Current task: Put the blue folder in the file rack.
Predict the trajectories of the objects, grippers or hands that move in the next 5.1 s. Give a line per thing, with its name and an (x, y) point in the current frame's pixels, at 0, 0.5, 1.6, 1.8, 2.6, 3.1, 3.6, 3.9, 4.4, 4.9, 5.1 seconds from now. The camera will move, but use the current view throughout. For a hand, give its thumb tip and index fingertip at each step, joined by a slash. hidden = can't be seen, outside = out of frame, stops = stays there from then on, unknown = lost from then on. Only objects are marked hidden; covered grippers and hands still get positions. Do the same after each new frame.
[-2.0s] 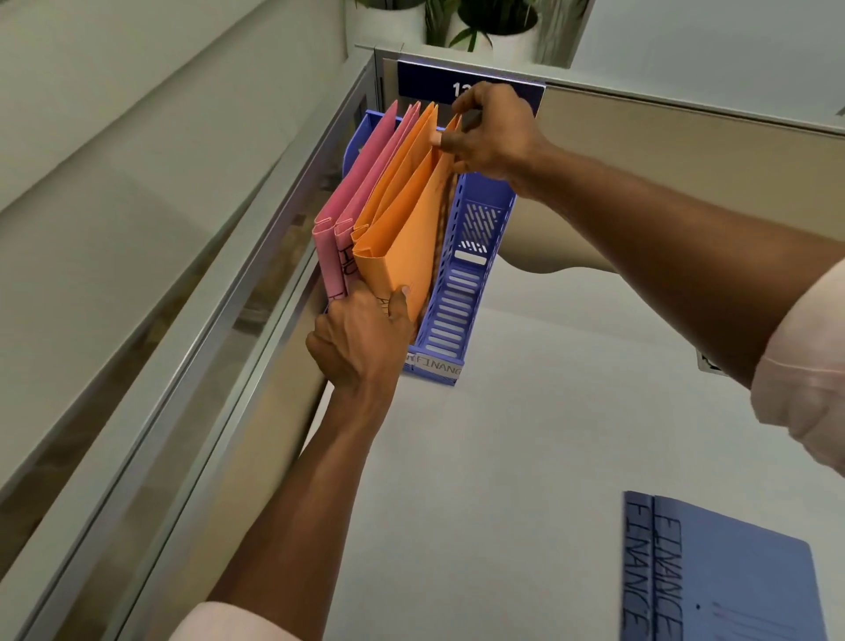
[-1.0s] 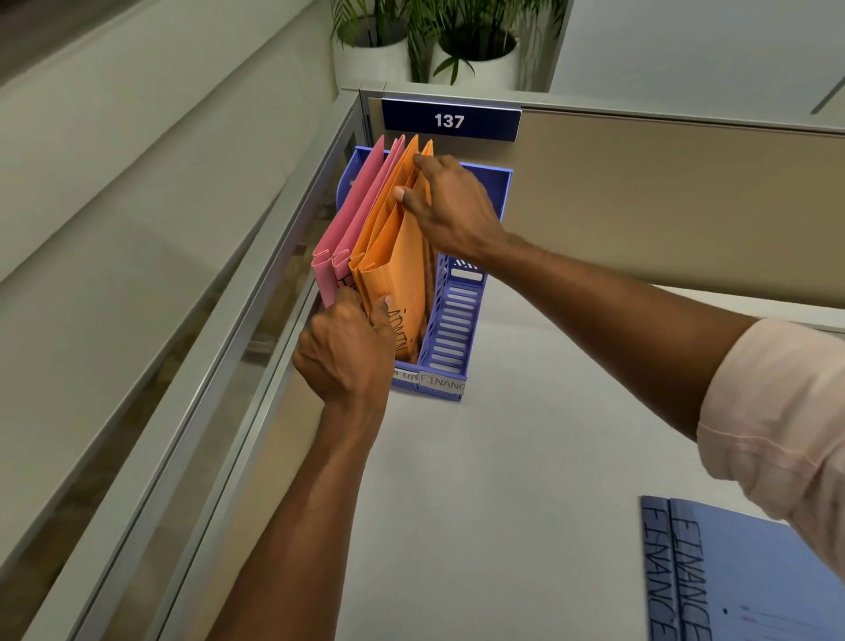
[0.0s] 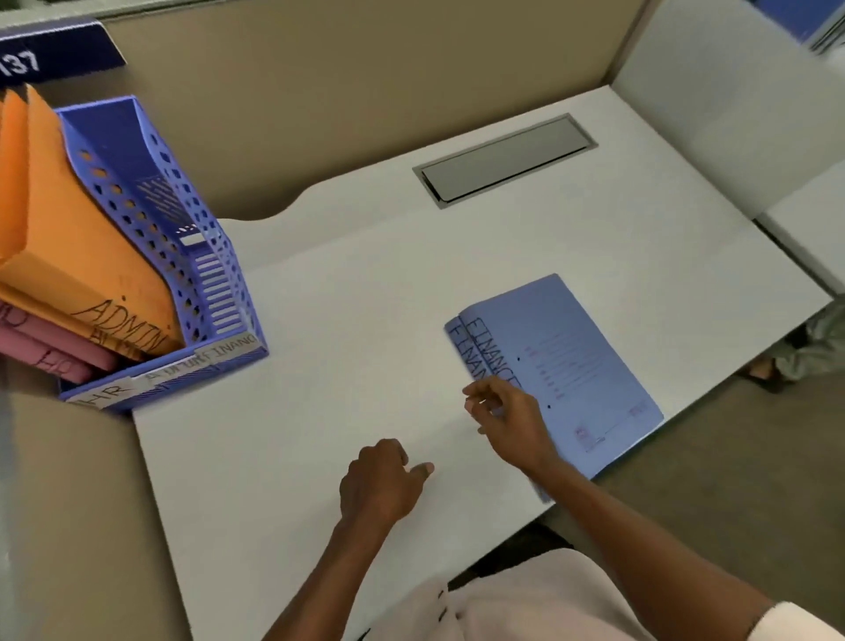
blue FINANCE folder: (561, 374) (573, 371) (589, 373) (592, 370) (460, 348) (311, 399) (277, 343) (160, 282) outside (10, 170) (36, 177)
left hand: (434, 459)/(406, 461) (524, 409)/(495, 411) (567, 396)/(533, 389) (575, 389)/(539, 381) (448, 428)/(409, 408) (308, 516)/(233, 520) (316, 482)/(245, 476) (239, 440)/(186, 444) (79, 321)/(10, 330) (128, 284)/(76, 292) (146, 284)/(103, 292)
right hand: (475, 402)/(472, 397) (594, 354)/(604, 341) (604, 346)/(605, 348) (610, 338)/(603, 348) (487, 333)/(482, 331) (363, 323)/(360, 329) (300, 248)/(303, 259) (116, 78)/(145, 147) outside outside outside

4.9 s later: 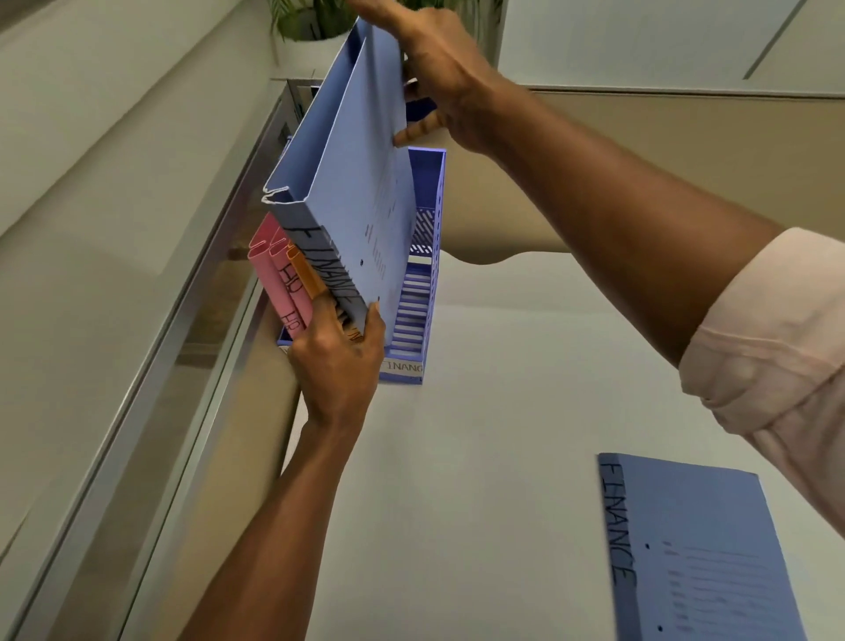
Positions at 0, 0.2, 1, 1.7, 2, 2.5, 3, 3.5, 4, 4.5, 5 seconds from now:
blue FINANCE folder: (354, 192) (362, 199) (376, 242) stops
blue FINANCE folder: (697, 555) (697, 555) (697, 555) (697, 555) (697, 555) (697, 555) (697, 555) (727, 624) (716, 622) (696, 586) (579, 540)
left hand: (378, 303)/(342, 291) (386, 306)/(355, 297) (389, 320)/(361, 331) (376, 315)/(351, 318) (353, 335)/(343, 342) (435, 495)/(416, 496) (616, 615)/(580, 600) (668, 633)/(633, 623) outside/(638, 624) outside/(653, 613) outside/(546, 619)
right hand: (358, 25)/(387, 54) (379, 60)/(400, 74) (374, 163)/(402, 133) (369, 196)/(403, 168) (408, 274)/(430, 257) (533, 546)/(533, 531) (733, 631)/(735, 624) outside outside/(789, 636) (719, 594)/(707, 593) (608, 498)/(599, 497)

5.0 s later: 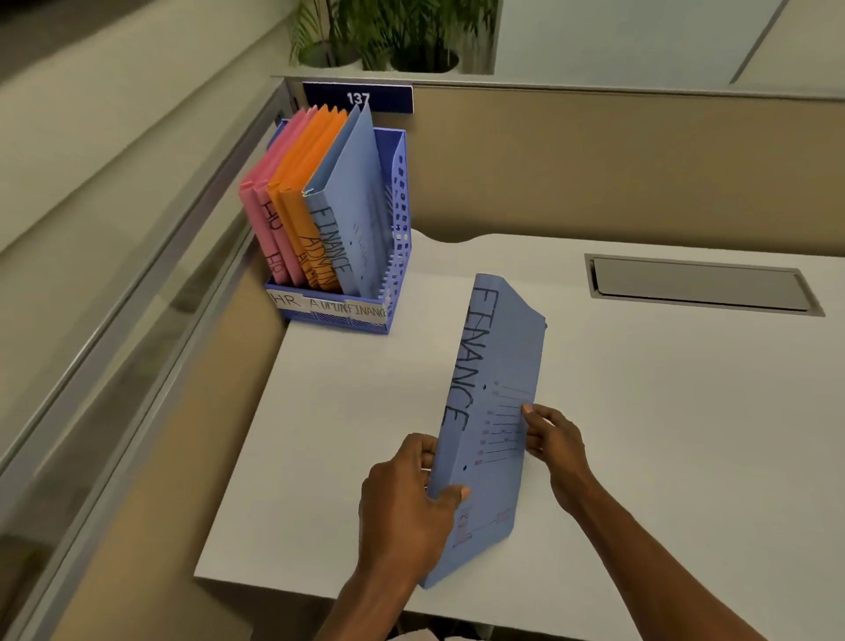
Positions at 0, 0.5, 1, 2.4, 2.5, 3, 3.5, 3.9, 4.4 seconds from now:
blue FINANCE folder: (488, 423) (413, 359) (343, 300) (322, 125) (328, 127) (348, 147) (354, 171) (356, 175) (366, 183)
left hand: (469, 481)/(440, 451) (359, 436)/(326, 405) (301, 394)/(277, 367) (353, 235)/(323, 216) (358, 237)/(329, 225) (370, 236)/(339, 231) (370, 255)/(344, 247) (371, 251)/(346, 248) (376, 250)/(354, 249)
right hand: (526, 408)/(522, 413) (462, 339)/(465, 352) (390, 228)/(407, 252) outside/(337, 25) outside/(345, 32) (354, 19)/(380, 57) (344, 47)/(360, 66) (353, 63)/(373, 86) (364, 76)/(387, 104)

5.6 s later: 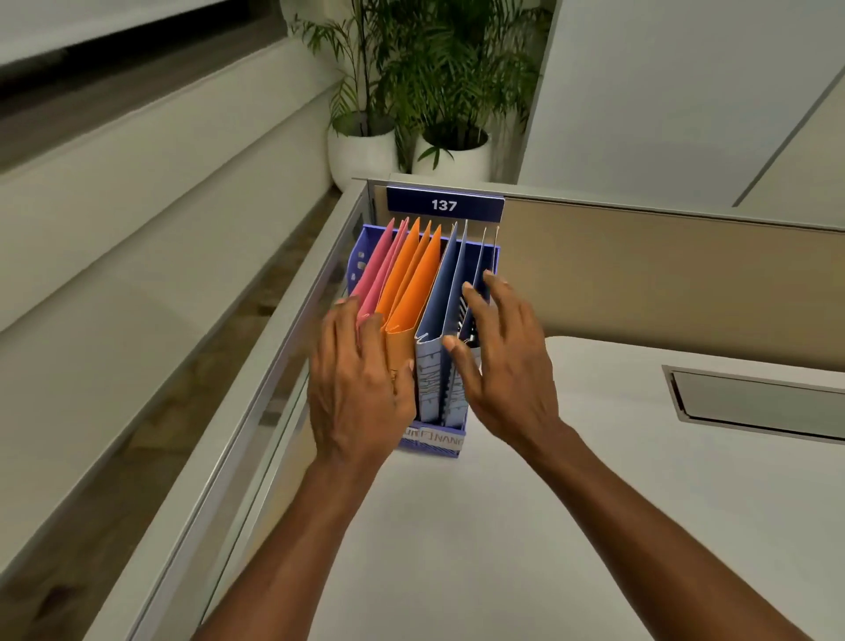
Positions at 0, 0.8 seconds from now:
left hand: (407, 353)/(367, 316) (390, 387)/(383, 302)
right hand: (453, 328)/(473, 285) (429, 392)/(449, 317)

